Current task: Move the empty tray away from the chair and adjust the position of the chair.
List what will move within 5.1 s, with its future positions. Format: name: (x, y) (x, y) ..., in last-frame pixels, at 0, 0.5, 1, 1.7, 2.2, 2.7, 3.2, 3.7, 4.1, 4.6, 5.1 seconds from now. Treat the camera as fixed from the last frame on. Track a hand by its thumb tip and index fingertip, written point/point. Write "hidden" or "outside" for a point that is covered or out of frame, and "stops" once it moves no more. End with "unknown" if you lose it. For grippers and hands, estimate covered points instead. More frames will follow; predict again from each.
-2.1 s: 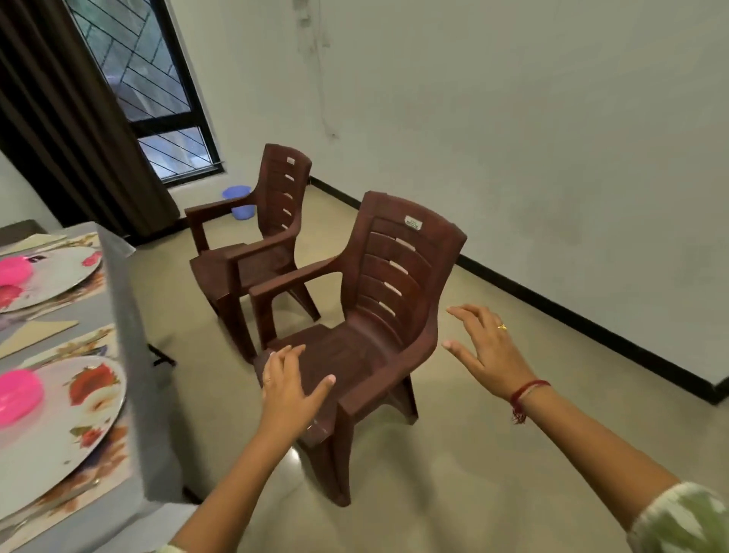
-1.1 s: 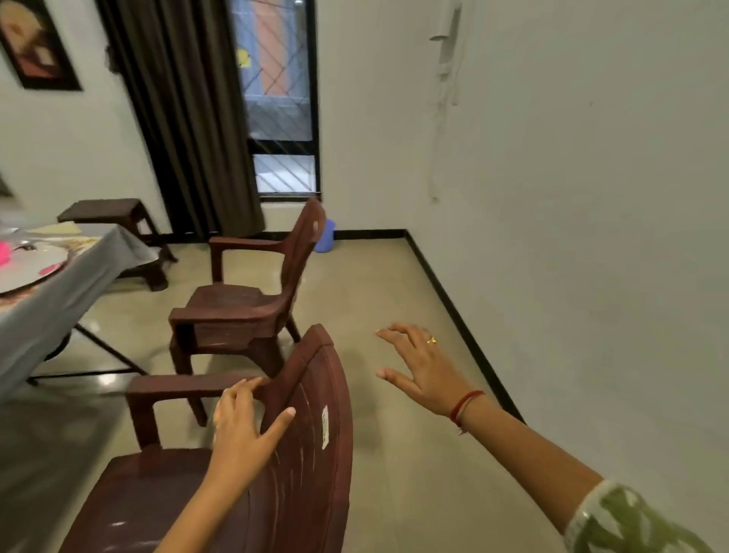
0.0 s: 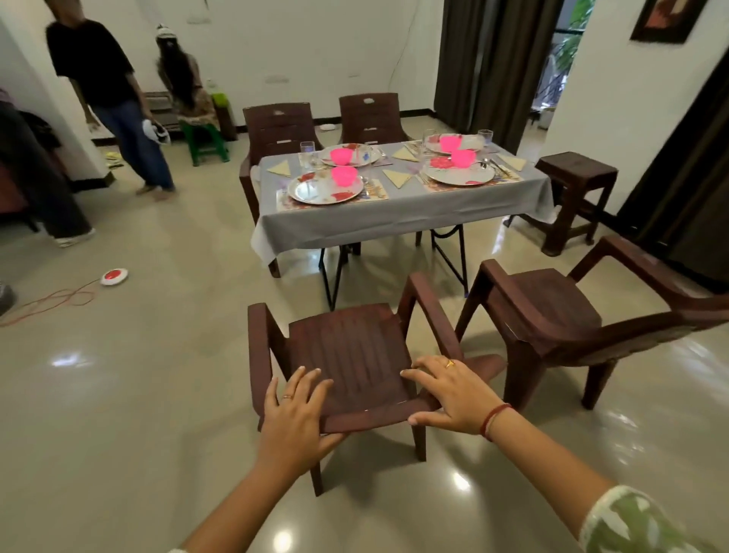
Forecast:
maroon plastic armchair: (355, 371) (358, 335) (356, 303) (347, 299) stops
maroon plastic armchair: (564, 319) (564, 319) (564, 319) (564, 319) (564, 319) (564, 319) (559, 323) (518, 292) (491, 278) (463, 276) (463, 276)
left hand: (351, 432)/(327, 401) (359, 347)/(329, 329) (353, 291)/(328, 281) (435, 272)/(405, 249) outside/(716, 261) outside/(721, 302) outside/(699, 293) (687, 262)/(626, 238) (624, 238)/(576, 219) (615, 223)/(571, 206) (677, 173)/(649, 162)
right hand: (406, 413)/(403, 369) (396, 336)/(400, 313) (384, 279)/(389, 266) (453, 257)/(451, 233) outside outside outside (689, 274)/(669, 249) (627, 248)/(615, 225) (631, 226)/(611, 211) (697, 170)/(679, 166)

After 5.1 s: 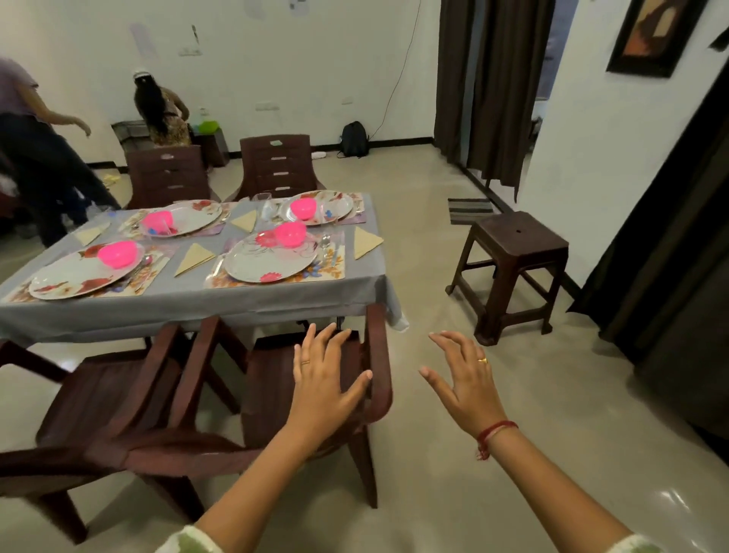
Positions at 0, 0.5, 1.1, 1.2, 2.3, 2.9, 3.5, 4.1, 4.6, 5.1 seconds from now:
grey plastic tray: hidden hidden (291, 201) (291, 201) (291, 201) (291, 201) (282, 228) (278, 218) (268, 183) (264, 149)
left hand: (369, 369)/(348, 330) (446, 274)/(419, 254) (425, 180)/(404, 177) (420, 171)/(398, 170) (322, 160)/(307, 160) (289, 184)/(276, 188) (266, 238)/(246, 238) (255, 231)/(239, 230) (241, 199)/(223, 196) (235, 166)/(220, 162)
right hand: (423, 362)/(429, 335) (486, 261)/(480, 252) (449, 177)/(442, 177) (443, 165)/(437, 167) (334, 143)/(326, 147) (296, 165)/(290, 170) (296, 211)/(292, 207) (299, 200)/(290, 198) (289, 167)/(283, 163) (285, 137)/(280, 132)

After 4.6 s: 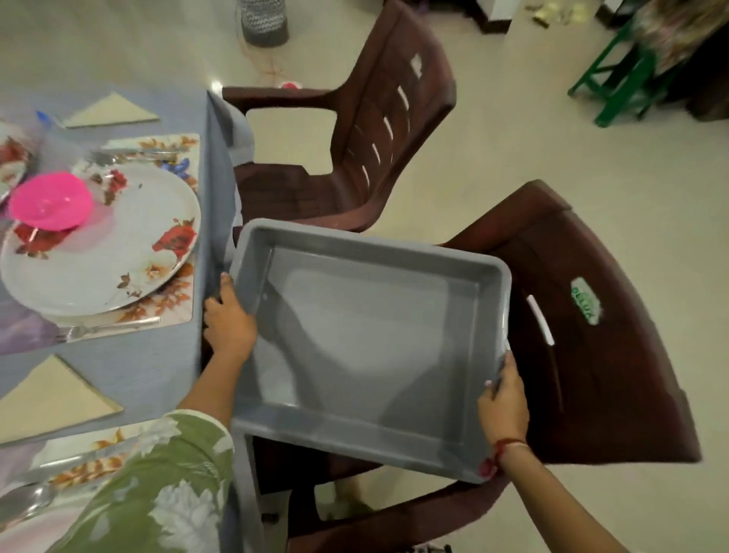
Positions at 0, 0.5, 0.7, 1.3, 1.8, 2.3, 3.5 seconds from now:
grey plastic tray: (367, 348) (421, 319) (423, 323) outside hidden hidden hidden
left hand: (248, 312)/(220, 273) (270, 268)/(241, 225) (236, 259)/(194, 199) unknown
right hand: (491, 382)/(508, 350) (595, 356)/(619, 319) (604, 347)/(627, 308) (513, 485)/(497, 427) outside unknown

